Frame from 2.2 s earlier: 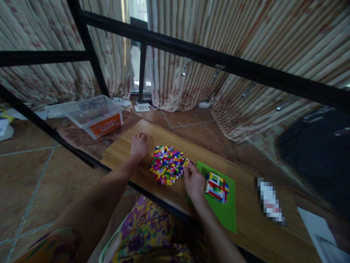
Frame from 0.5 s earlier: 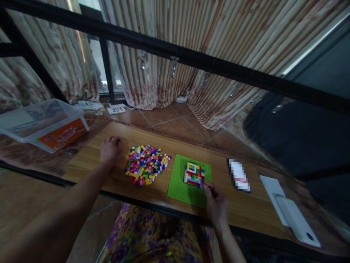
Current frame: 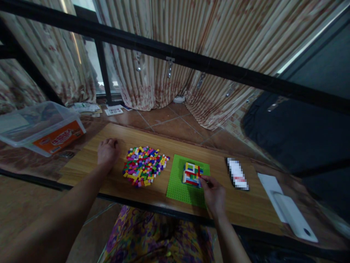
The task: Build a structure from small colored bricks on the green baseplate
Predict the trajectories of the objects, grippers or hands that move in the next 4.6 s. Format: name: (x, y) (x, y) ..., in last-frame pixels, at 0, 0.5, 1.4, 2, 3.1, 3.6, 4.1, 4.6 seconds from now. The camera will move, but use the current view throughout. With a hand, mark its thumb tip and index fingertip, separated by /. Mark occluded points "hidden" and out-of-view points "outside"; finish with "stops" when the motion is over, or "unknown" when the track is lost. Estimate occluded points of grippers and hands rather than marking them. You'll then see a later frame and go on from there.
right hand: (201, 178)/(200, 178) (201, 177)/(201, 177) (202, 176)/(203, 176) (202, 178)/(203, 176) (161, 183)/(156, 183) (162, 183)/(160, 183) (158, 182)/(155, 184) (159, 182)/(155, 185)

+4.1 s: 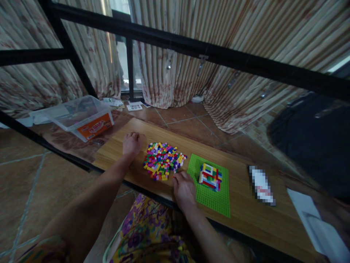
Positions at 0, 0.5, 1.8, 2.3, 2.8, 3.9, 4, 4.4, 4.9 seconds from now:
small purple brick: hidden hidden hidden (179, 174) (191, 181) (221, 182) (223, 183) (223, 183) (221, 181)
right hand: (175, 178)/(171, 179) (175, 178)/(171, 180) (180, 180)/(177, 175) (182, 178)/(176, 174) (192, 183)/(189, 181) (222, 184)/(222, 182) (223, 184)/(222, 182) (224, 183)/(223, 181) (221, 181)/(221, 180)

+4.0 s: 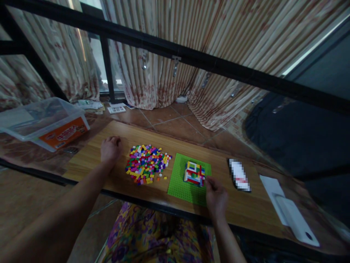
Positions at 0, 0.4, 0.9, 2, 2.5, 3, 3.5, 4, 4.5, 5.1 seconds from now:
small purple brick: (206, 179) (207, 179) (204, 177) (202, 173) hidden hidden hidden hidden hidden hidden
small yellow brick: (165, 178) (165, 178) (165, 178) (165, 178) (165, 178) (166, 178) (172, 183) (182, 185) (199, 178) (196, 176)
right hand: (206, 180)/(206, 178) (206, 178)/(206, 176) (204, 177)/(205, 176) (203, 170)/(201, 172) (202, 174)/(201, 172) (167, 179)/(164, 178) (172, 184)/(170, 185) (183, 189)/(180, 185) (202, 180)/(200, 178) (198, 177)/(196, 177)

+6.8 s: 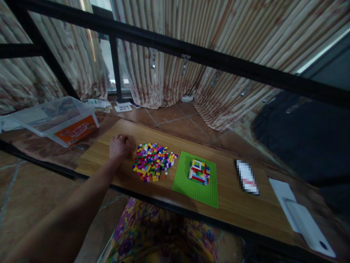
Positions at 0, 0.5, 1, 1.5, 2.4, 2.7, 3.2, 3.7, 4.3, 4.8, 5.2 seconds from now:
small dark brick: hidden hidden hidden hidden (175, 173) (174, 172) (171, 169) (171, 164) (201, 180) (203, 174) (203, 174)

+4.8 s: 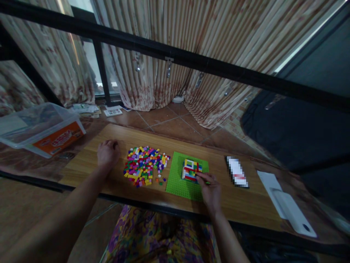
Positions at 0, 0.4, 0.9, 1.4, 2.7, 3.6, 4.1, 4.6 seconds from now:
small purple brick: (165, 180) (165, 180) (165, 180) (165, 180) (199, 175) (200, 174) (201, 175) hidden
right hand: (198, 176)/(197, 174) (197, 176)/(198, 174) (197, 176)/(198, 174) (171, 184)/(169, 182) (199, 176)/(199, 175) (201, 175)/(202, 173) (201, 174)/(201, 173) (197, 176)/(197, 174)

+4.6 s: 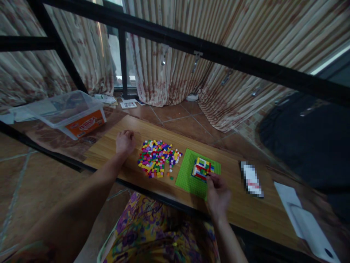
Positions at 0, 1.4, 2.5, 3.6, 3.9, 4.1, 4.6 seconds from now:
small green brick: (171, 178) (185, 181) (213, 178) hidden hidden hidden hidden
left hand: (132, 137)/(135, 136) (132, 136)/(134, 135) (132, 136)/(134, 135) (132, 135)/(133, 134) (135, 144)/(136, 141) (155, 169)/(159, 166) (169, 175)/(170, 175)
right hand: (209, 176)/(209, 174) (186, 184)/(183, 181) (214, 178)/(213, 177) (216, 178)/(214, 178) (228, 181)/(225, 179) (225, 175)/(223, 173) (226, 173)/(224, 169)

